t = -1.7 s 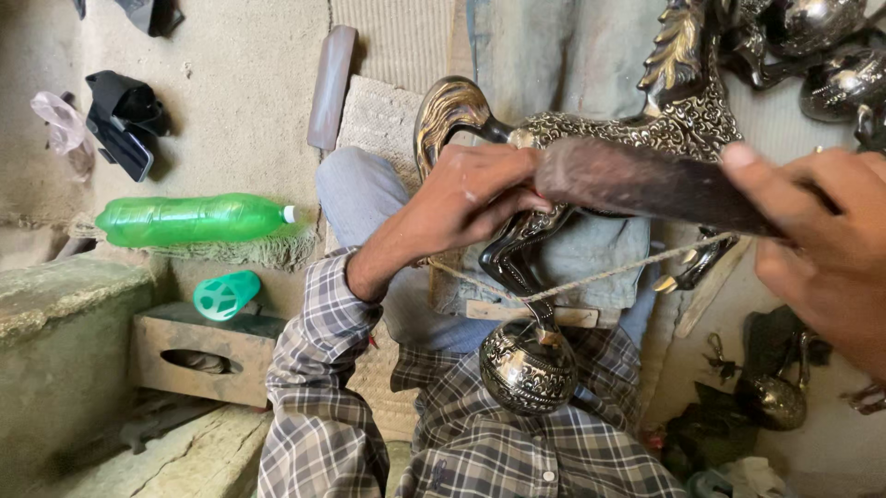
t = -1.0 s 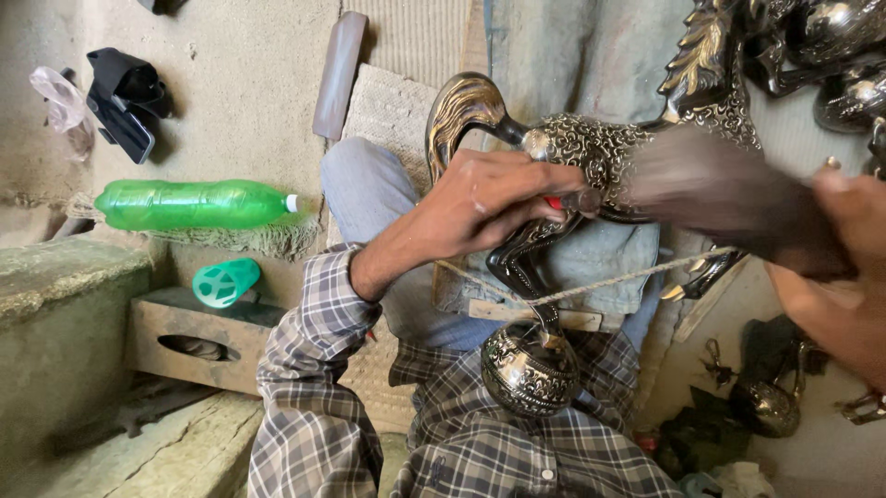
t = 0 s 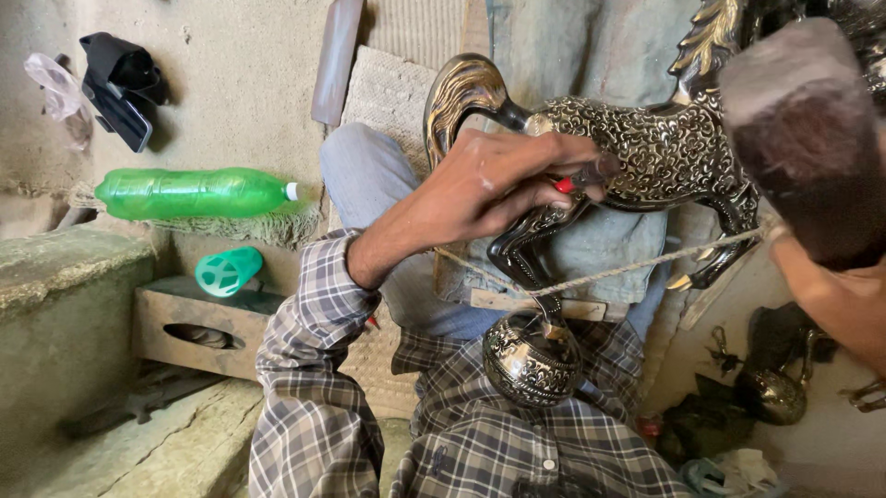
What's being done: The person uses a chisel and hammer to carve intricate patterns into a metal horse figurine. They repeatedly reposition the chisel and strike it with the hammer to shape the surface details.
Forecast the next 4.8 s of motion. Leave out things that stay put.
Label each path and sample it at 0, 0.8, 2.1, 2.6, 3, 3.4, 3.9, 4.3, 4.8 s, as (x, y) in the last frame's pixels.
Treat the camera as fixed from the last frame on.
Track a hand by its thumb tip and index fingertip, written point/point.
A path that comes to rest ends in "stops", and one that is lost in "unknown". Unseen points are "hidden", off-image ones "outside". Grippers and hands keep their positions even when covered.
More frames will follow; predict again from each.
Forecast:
dark wooden mallet stick: (810, 145) (774, 164) (744, 183) (724, 190) (821, 186) (848, 202) (850, 236) (825, 202) (810, 194)
small chisel with red band: (577, 180) (587, 179) (595, 190) (592, 196) (596, 200) (595, 209) (592, 218) (593, 211) (600, 221)
left hand: (556, 193)/(593, 153) (572, 200)/(611, 152) (577, 208)/(626, 164) (584, 220)/(628, 172) (580, 223)/(615, 177) (579, 227)/(622, 184) (575, 233)/(613, 198) (574, 230)/(606, 192) (580, 235)/(621, 205)
right hand: (767, 231)/(778, 191) (807, 217)/(796, 149) (775, 252)/(811, 189) (767, 249)/(806, 194) (778, 250)/(795, 221) (771, 252)/(788, 255) (791, 261)/(812, 234) (786, 258)/(800, 209) (773, 269)/(791, 252)

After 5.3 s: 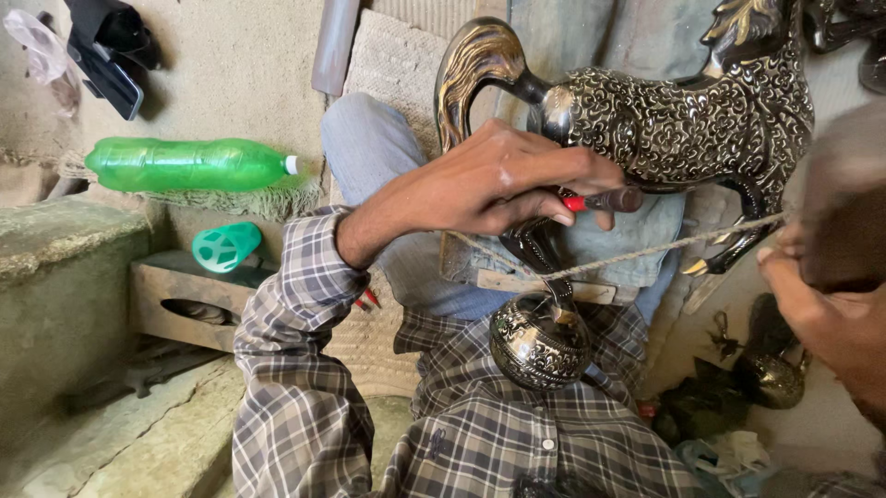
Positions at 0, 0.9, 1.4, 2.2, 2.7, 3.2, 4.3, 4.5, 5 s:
dark wooden mallet stick: (844, 205) (840, 218) (841, 252) (718, 229) (824, 253) (772, 248) (719, 258) (713, 262) (849, 344)
small chisel with red band: (590, 202) (598, 206) (602, 211) (606, 226) (611, 232) (612, 243) (609, 261) (608, 268) (591, 234)
left hand: (574, 216)/(611, 183) (582, 226)/(624, 184) (582, 231)/(627, 197) (584, 246)/(629, 211) (589, 248)/(637, 214) (588, 249)/(643, 228) (577, 258)/(636, 246) (587, 277)/(639, 256) (592, 249)/(615, 210)
right hand: (772, 248)/(787, 212) (770, 251)/(781, 242) (761, 258)/(778, 272) (758, 271)/(781, 234) (749, 275)/(779, 253) (739, 284)/(770, 250) (740, 304)/(776, 262) (753, 303)/(773, 276) (741, 337)/outside

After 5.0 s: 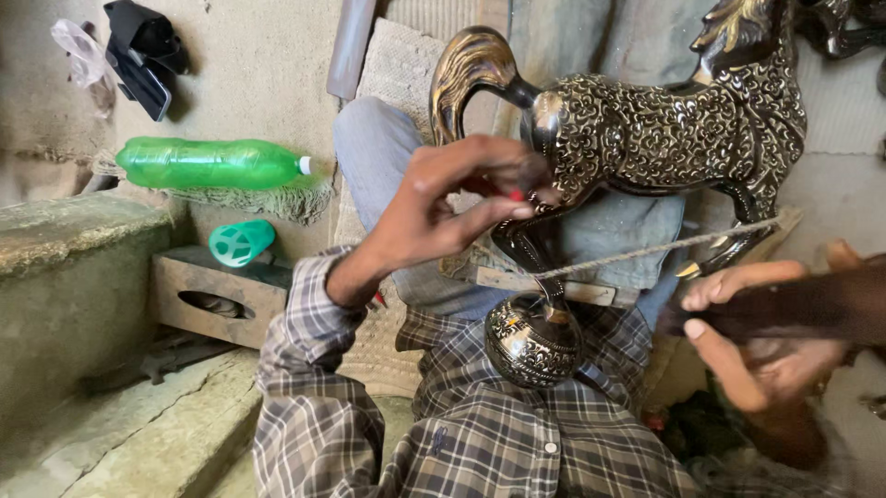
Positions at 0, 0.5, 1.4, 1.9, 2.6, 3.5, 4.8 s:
dark wooden mallet stick: (789, 307) (818, 244) (704, 175) (719, 171) (705, 187) (693, 226) (661, 220)
small chisel with red band: (523, 187) (550, 189) (573, 198) (572, 200) (566, 213) (546, 249) (519, 242)
left hand: (527, 203)/(543, 160) (552, 219)/(565, 154) (557, 219)/(591, 166) (554, 226)/(590, 172) (554, 238)/(580, 181) (537, 255)/(556, 234) (523, 240)/(508, 212)
right hand: (690, 305)/(826, 239) (710, 296)/(778, 252) (759, 254)/(762, 229) (765, 255)/(784, 189) (764, 264)/(773, 196) (729, 255)/(716, 205) (769, 260)/(751, 225)

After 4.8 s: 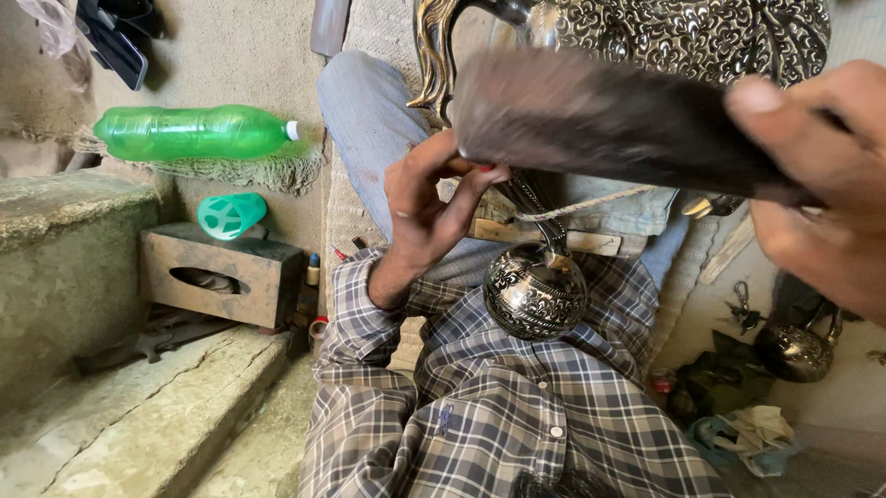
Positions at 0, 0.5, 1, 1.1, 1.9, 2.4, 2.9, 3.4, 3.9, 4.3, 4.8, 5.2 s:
dark wooden mallet stick: (637, 125) (629, 141) (617, 117) (616, 143) (609, 91) (621, 128) (609, 120) (607, 130) (620, 136) (627, 107) (618, 121) (624, 107)
left hand: (491, 168)/(469, 130) (485, 181)/(469, 155) (489, 180)/(462, 148) (489, 178)/(465, 154) (497, 178)/(481, 147) (500, 172)/(484, 138) (498, 174)/(478, 148) (497, 191)/(477, 161) (504, 189)/(480, 167) (505, 180)/(481, 148) (508, 189)/(486, 161) (513, 187)/(491, 158)
right hand: (759, 165)/(734, 102) (753, 173)/(675, 134) (751, 171)/(685, 119) (758, 161)/(668, 128) (743, 115)/(657, 70) (751, 140)/(660, 88) (747, 132)/(672, 75) (733, 163)/(667, 100) (753, 173)/(681, 125) (739, 161)/(677, 78) (745, 164)/(648, 108) (748, 173)/(672, 103)

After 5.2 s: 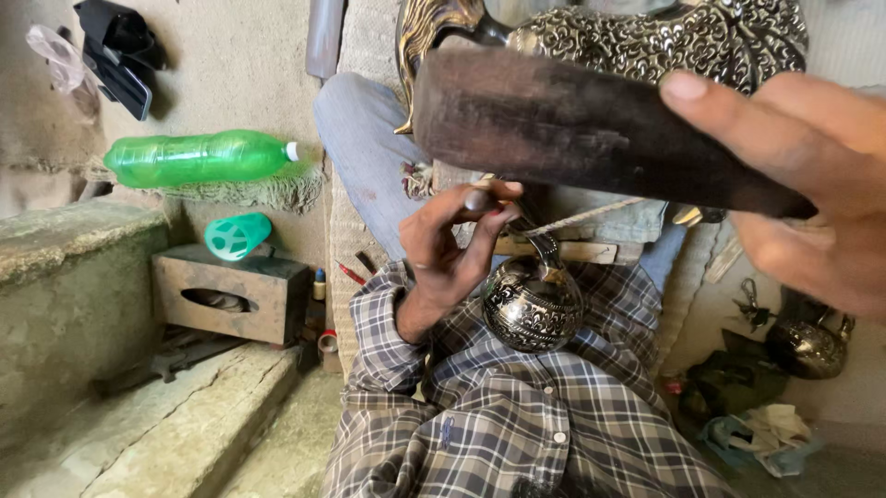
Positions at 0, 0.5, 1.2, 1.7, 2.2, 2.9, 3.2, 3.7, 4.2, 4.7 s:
dark wooden mallet stick: (612, 131) (615, 168) (625, 180) (626, 163) (718, 126) (652, 158) (637, 160) (629, 164) (639, 160) (660, 148)
small chisel with red band: (485, 203) hidden hidden (472, 218) (444, 184) (507, 197) hidden hidden hidden hidden
thin twine rope: (592, 212) (592, 212) (593, 211) (593, 211) (601, 141) hidden hidden hidden hidden hidden
left hand: (506, 214)/(482, 189) (509, 213)/(484, 193) (511, 220)/(501, 202) (469, 230)/(469, 203) (466, 193)/(445, 171) (523, 203)/(497, 176) (517, 219)/(472, 187) (528, 209)/(518, 186) (537, 203)/(529, 180) (535, 209)/(518, 182)
right hand: (741, 191)/(657, 131) (743, 162)/(626, 136) (750, 185)/(644, 159) (610, 265)/(628, 183) (636, 236)/(678, 149) (734, 203)/(731, 112) (772, 194)/(681, 151) (779, 188)/(674, 129) (770, 175)/(669, 135) (771, 167)/(718, 102)

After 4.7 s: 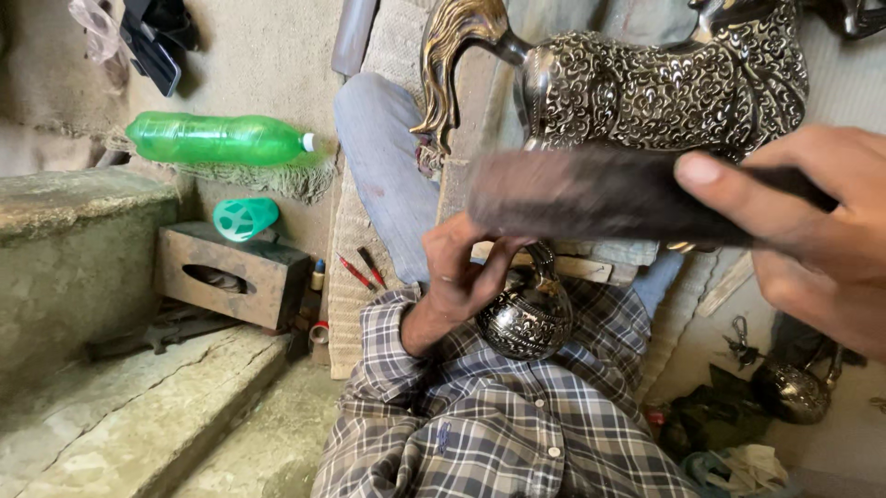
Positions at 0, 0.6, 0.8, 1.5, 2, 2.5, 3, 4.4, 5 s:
dark wooden mallet stick: (644, 196) (659, 186) (651, 183) (673, 173) (657, 215) (669, 197) (708, 171) (698, 209) (882, 170)
small chisel with red band: hidden (526, 228) (516, 219) (529, 226) (536, 227) (543, 227) (548, 230) (560, 235) (338, 126)
left hand: (523, 239)/(507, 213) (530, 234)/(520, 206) (522, 232)/(507, 204) (536, 235)/(524, 209) (541, 242)/(539, 218) (544, 239)/(541, 208) (552, 242)/(546, 215) (564, 232)/(570, 198) (332, 112)/(293, 101)
right hand: (749, 226)/(696, 163) (754, 241)/(681, 190) (779, 242)/(676, 193) (758, 245)/(703, 174) (771, 254)/(704, 193) (761, 255)/(714, 167) (771, 254)/(747, 163) (794, 254)/(747, 176) (790, 191)/outside

